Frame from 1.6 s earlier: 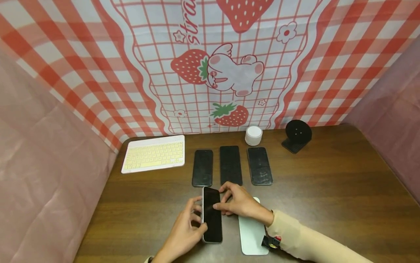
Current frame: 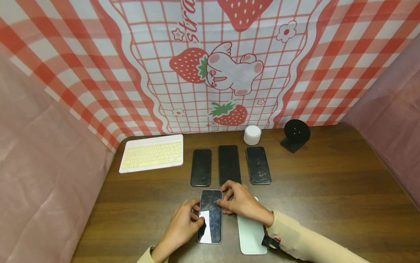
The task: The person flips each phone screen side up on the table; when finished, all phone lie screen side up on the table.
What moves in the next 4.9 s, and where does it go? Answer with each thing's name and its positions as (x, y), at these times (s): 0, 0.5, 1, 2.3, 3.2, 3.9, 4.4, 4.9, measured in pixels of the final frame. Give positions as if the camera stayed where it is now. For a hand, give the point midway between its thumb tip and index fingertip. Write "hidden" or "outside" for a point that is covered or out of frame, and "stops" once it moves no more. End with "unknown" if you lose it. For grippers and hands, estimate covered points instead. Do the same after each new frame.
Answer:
mint green smartphone: (251, 226) (251, 226) (251, 226) (251, 226) (251, 226) (252, 222) (248, 216) (250, 219)
left hand: (202, 210) (204, 205) (221, 207) (261, 234) (263, 231) (264, 232) (259, 223) (260, 228)
right hand: (218, 197) (224, 193) (237, 191) (250, 195) (252, 198) (253, 201) (253, 197) (254, 196)

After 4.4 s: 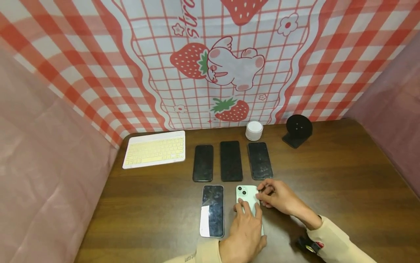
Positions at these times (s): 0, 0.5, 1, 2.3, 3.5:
mint green smartphone: (249, 211) (251, 214) (255, 219) (250, 214) (252, 212)
left hand: (260, 219) (262, 223) (267, 225) (251, 210) (242, 204)

